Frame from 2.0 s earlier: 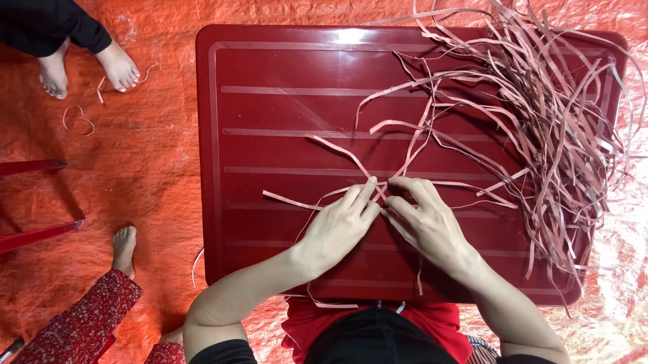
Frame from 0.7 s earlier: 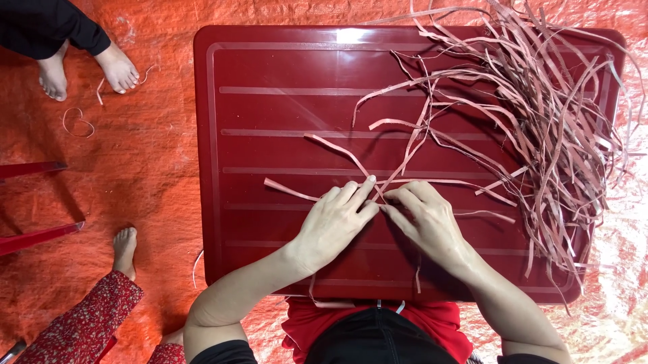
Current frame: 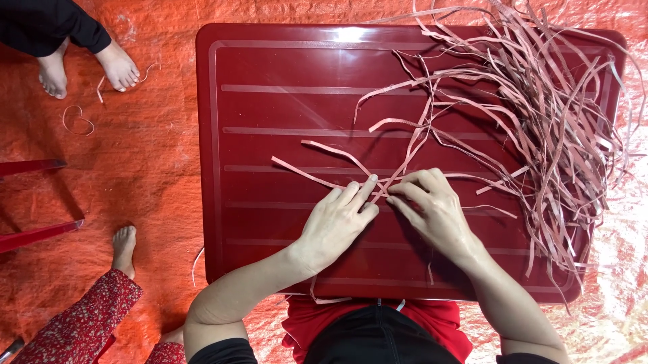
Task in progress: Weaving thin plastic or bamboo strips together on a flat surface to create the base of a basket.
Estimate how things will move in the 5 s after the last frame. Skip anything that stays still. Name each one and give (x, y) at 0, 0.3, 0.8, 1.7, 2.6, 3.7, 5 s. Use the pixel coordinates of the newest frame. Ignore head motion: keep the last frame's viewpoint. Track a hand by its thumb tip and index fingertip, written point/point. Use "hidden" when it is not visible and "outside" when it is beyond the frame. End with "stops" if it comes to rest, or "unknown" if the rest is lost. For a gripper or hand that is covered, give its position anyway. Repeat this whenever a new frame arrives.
long frayed pink strip: (470, 72) (470, 72) (470, 72) (470, 72) (470, 72) (470, 72) (518, 79)
left hand: (361, 206)/(364, 208) (359, 207)/(363, 208) (359, 205)/(364, 207) (356, 202)/(374, 194) (356, 204)/(383, 193) (346, 219)/(385, 193) (346, 218)/(385, 193)
right hand: (392, 197)/(391, 189) (401, 198)/(394, 190) (400, 196)/(394, 177) (397, 195)/(395, 183) (399, 196)/(396, 182) (452, 194)/(464, 175) (605, 138)/(609, 142)

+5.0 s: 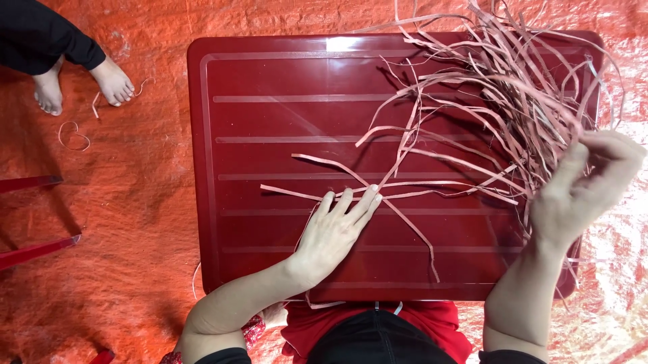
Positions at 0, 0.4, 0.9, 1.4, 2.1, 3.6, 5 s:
long frayed pink strip: (496, 81) (531, 137) (464, 164) (412, 185) (392, 165) (384, 179) (382, 180)
right hand: (581, 134)/(585, 138) (597, 188)/(610, 192) unknown

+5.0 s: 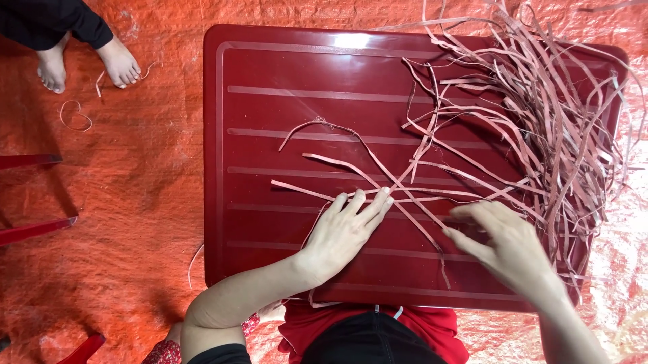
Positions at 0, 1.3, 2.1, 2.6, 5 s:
right hand: (448, 232)/(450, 212) (409, 203)/(404, 195) (410, 204)/(404, 196) (415, 206)/(412, 195) unknown

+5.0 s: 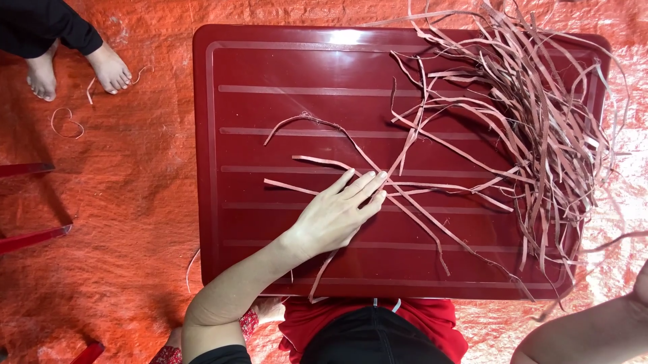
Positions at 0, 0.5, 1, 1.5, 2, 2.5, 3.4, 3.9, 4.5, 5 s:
flat pink weaving strip: hidden (607, 161) (551, 191) (560, 181) (570, 169) (553, 170) (544, 178) (567, 173) (600, 144) (603, 150)

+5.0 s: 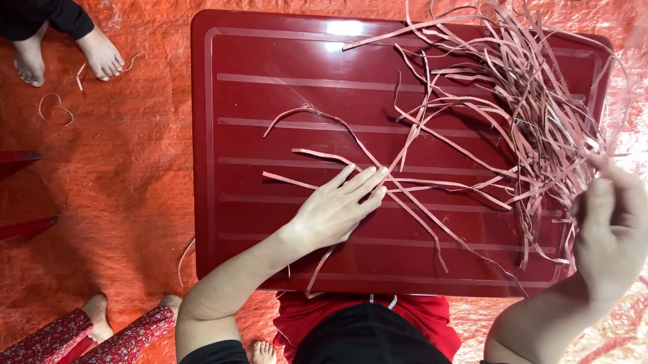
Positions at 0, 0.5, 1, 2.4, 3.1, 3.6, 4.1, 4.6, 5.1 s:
flat pink weaving strip: (610, 152) (550, 177) (502, 198) (450, 210) (435, 220) (431, 217) (430, 220) (416, 218) (405, 215)
right hand: (598, 181)/(592, 162) (632, 270)/(620, 235) (506, 230)/(493, 208) (463, 229)/(450, 221) (446, 231)/(424, 233) (446, 237)/(432, 230) (442, 233)/(424, 237) (418, 241)/(409, 227) (405, 227)/(393, 230)

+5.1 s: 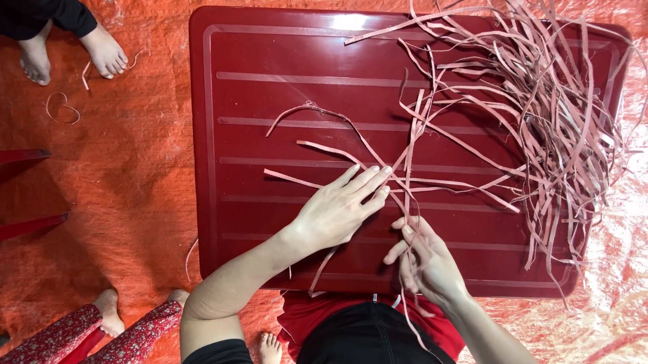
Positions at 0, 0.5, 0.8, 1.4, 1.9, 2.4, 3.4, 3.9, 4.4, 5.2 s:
flat pink weaving strip: (407, 212) (391, 210) (389, 208) (389, 205) (387, 203) (388, 203) (393, 196) (393, 194) (395, 191) (398, 188)
left hand: (358, 207)/(384, 189) (358, 210)/(386, 189) (360, 211)/(388, 190) (351, 207)/(392, 204) (348, 207)/(392, 204) (355, 209)/(392, 204) (360, 215)/(388, 206) (361, 215)/(391, 204) stops
right hand: (407, 225)/(395, 228) (385, 222)/(370, 240) (381, 220)/(365, 233) (389, 229)/(368, 234) (439, 274)/(419, 268) (392, 280)/(397, 288) (432, 144)/(428, 141) (430, 148)/(436, 143) (436, 139)/(439, 138) (440, 139)/(463, 139)

